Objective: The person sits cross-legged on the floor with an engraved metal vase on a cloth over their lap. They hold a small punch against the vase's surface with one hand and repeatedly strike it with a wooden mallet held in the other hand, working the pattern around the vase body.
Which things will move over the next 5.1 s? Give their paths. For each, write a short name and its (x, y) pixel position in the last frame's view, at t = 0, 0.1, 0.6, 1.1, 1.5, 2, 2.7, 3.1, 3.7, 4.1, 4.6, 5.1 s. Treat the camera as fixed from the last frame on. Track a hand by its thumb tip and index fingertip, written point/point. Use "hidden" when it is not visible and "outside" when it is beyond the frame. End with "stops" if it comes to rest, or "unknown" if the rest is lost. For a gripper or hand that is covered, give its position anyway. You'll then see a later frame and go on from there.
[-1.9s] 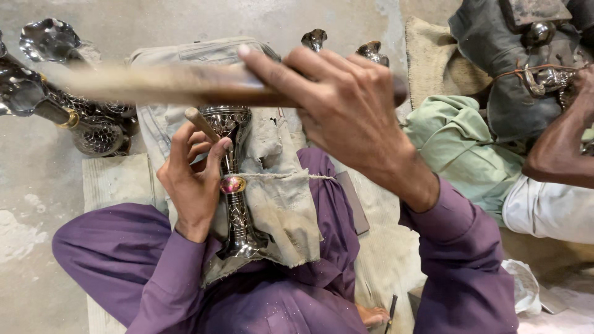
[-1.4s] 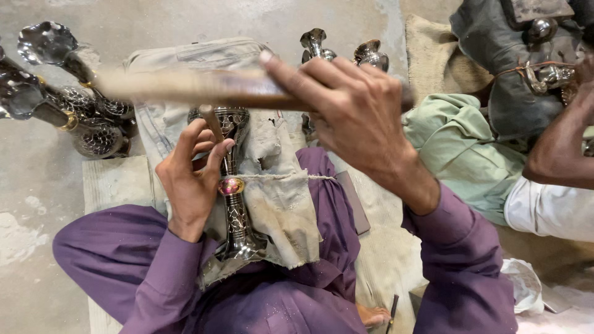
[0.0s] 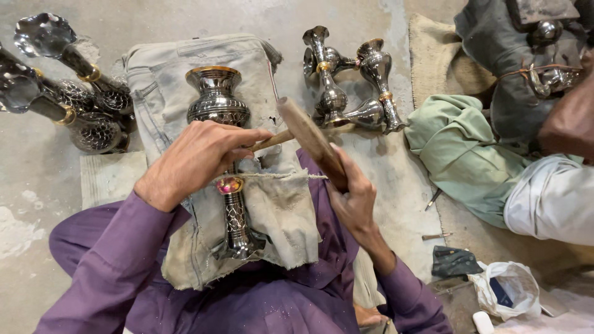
long wooden mallet: (314, 144) (348, 162) (324, 121) (325, 87) (308, 62) (282, 64) (304, 45) (294, 98) (379, 135) (321, 129) (310, 103) (304, 66)
small engraving punch: (267, 143) (269, 146) (239, 118) (242, 120) (240, 118) (232, 119) (229, 121) (249, 126) (264, 141) (256, 137) (235, 121) (235, 123)
left hand: (249, 153)/(271, 129) (251, 155)/(272, 134) (236, 137)/(234, 105) (235, 139)/(235, 106) (238, 139)/(234, 109) (237, 140)/(226, 113) (237, 142)/(221, 113) (240, 144)/(242, 113) (252, 157)/(264, 128) (248, 153)/(257, 124) (238, 145)/(230, 113) (237, 144)/(228, 116)
right hand: (335, 178)/(344, 147) (334, 182)/(346, 154) (341, 163)/(346, 124) (360, 126)/(355, 79) (354, 102)/(343, 57) (348, 97)/(330, 53) (344, 94)/(325, 41) (349, 121)/(339, 82) (360, 160)/(367, 126) (355, 167)/(353, 135) (354, 135)/(344, 95) (348, 96)/(330, 56)

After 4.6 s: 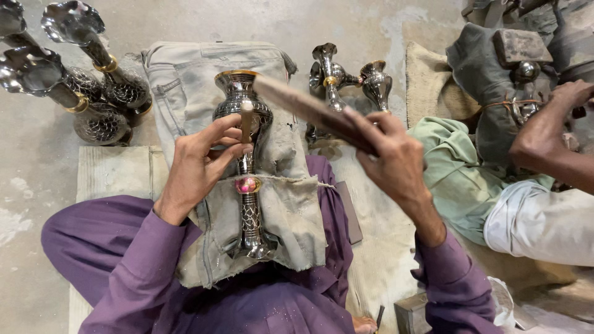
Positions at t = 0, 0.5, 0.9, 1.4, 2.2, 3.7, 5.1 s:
long wooden mallet: (317, 114) (322, 79) (293, 80) (329, 87) (367, 192) (352, 209) (281, 218)
small engraving punch: (246, 124) (246, 126) (222, 125) (267, 138) (284, 162) (128, 204) (181, 109)
engraved metal vase with pink-gold band: (246, 164) (246, 164) (246, 164) (246, 164) (246, 164) (246, 164) (234, 159)
left hand: (246, 148)/(242, 116) (246, 147)/(240, 119) (237, 146)/(220, 119) (257, 153)/(267, 122) (263, 168)/(287, 151) (146, 216)/(131, 194) (199, 132)/(175, 98)
right hand: (356, 148)/(351, 109) (358, 110)/(349, 73) (336, 83)/(304, 51) (338, 142)/(353, 120) (336, 196)/(346, 189) (340, 239)/(359, 216) (226, 256)/(221, 246)

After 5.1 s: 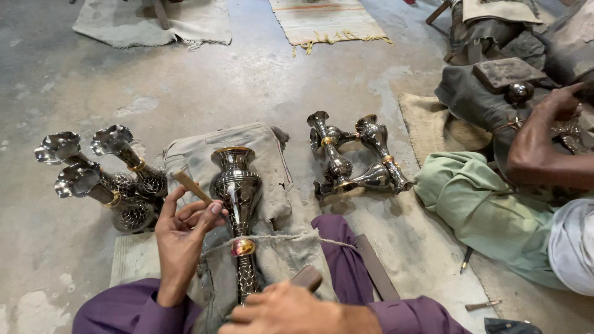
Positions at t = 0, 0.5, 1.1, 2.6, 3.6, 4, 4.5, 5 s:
long wooden mallet: (302, 283) (342, 205) (262, 142) (211, 150) (282, 164) (258, 131) (326, 141) (332, 206)
small engraving punch: (197, 190) (215, 191) (219, 190) (213, 207) (221, 205) (226, 196) (260, 194) (279, 209)
left hand: (213, 207)/(192, 182) (230, 205)/(213, 182) (235, 206)/(215, 182) (235, 216)/(211, 202) (233, 214)/(210, 192) (236, 213)/(221, 186) (252, 214)/(256, 185) (261, 223)/(279, 199)
right hand: (247, 333)/(241, 322) (296, 256)/(306, 240) (317, 169)/(294, 126) (274, 141)/(241, 124) (316, 160)/(288, 129) (323, 165)/(302, 126) (344, 202)/(340, 156) (346, 234)/(347, 201)

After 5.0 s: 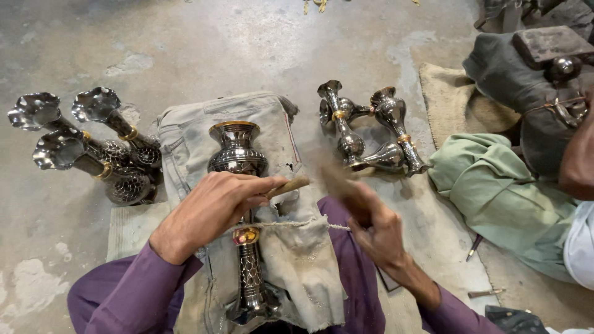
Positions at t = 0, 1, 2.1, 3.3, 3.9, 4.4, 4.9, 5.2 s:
long wooden mallet: (340, 186) (306, 112) (296, 124) (295, 137) (372, 165) (340, 116) (254, 108) (224, 110)
small engraving punch: (284, 188) (234, 170) (225, 178) (246, 173) (245, 174) (247, 169) (236, 170) (223, 182)
left hand: (264, 202)/(284, 177) (244, 191)/(231, 163) (242, 194)/(220, 166) (244, 195)/(241, 165) (245, 194)/(242, 160) (244, 193)/(242, 160) (238, 192)/(232, 162) (234, 199)/(217, 172)
right hand: (352, 215)/(356, 181) (351, 128)/(317, 92) (326, 127)/(294, 97) (347, 158)/(328, 117) (350, 224)/(361, 182) (344, 189)/(355, 147) (334, 146)/(312, 98) (324, 153)/(298, 98)

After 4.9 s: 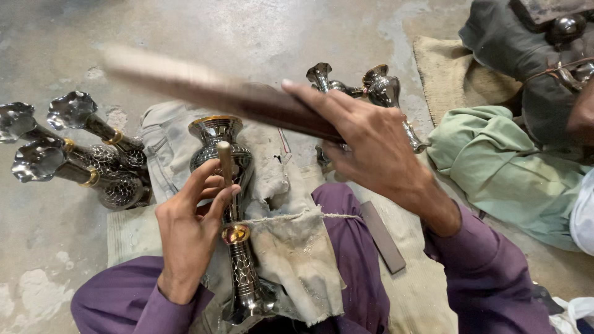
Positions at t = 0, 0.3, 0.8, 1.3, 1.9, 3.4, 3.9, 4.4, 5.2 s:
long wooden mallet: (237, 100) (202, 105) (240, 130) (201, 119) (226, 148) (287, 134) (319, 139) (360, 175) (237, 306)
small engraving punch: (226, 166) (214, 179) (202, 182) (203, 185) (206, 185) (243, 169) (263, 164) (279, 184) (209, 233)
left hand: (231, 188)/(221, 158) (227, 196)/(206, 170) (224, 192)/(193, 171) (224, 194)/(192, 173) (227, 195)/(198, 177) (238, 188)/(236, 156) (252, 188)/(259, 152) (260, 195)/(282, 171) (235, 245)/(212, 226)
right hand: (325, 133)/(295, 84) (314, 142)/(278, 86) (316, 131)/(274, 99) (317, 132)/(277, 87) (294, 130)/(263, 110) (348, 153)/(340, 119) (352, 182)/(349, 153) (340, 214)/(347, 196) (296, 312)/(280, 277)

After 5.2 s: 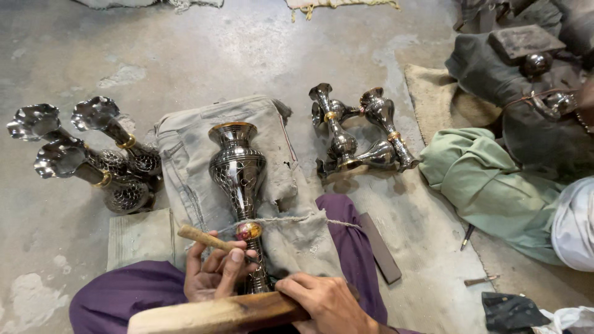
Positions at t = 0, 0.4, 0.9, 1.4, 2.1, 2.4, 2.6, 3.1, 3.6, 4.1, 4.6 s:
long wooden mallet: (237, 314) (272, 310) (421, 195) (353, 147) (346, 171) (354, 173) (357, 159) (337, 174) (344, 178) (346, 174) (309, 150)
small engraving punch: (210, 240) (214, 234) (212, 175) (264, 175) (273, 187) (263, 174) (275, 170) (292, 181) (295, 182) (277, 176) (233, 176)
left hand: (235, 253)/(213, 234) (236, 244)/(214, 229) (227, 197)/(212, 165) (257, 194)/(259, 162) (263, 203)/(273, 174) (257, 192)/(267, 162) (264, 191)/(274, 157) (267, 190)/(296, 169) (265, 190)/(295, 171) (263, 189)/(276, 161) (250, 186)/(224, 161)
right hand: (295, 321)/(280, 285) (279, 305)/(270, 288) (341, 237)/(360, 225) (352, 200)/(362, 163) (381, 186)/(378, 156) (377, 201)/(375, 164) (364, 203)/(376, 159) (359, 211)/(356, 178) (366, 207)/(369, 183) (372, 208)/(371, 174) (363, 172)/(334, 137)

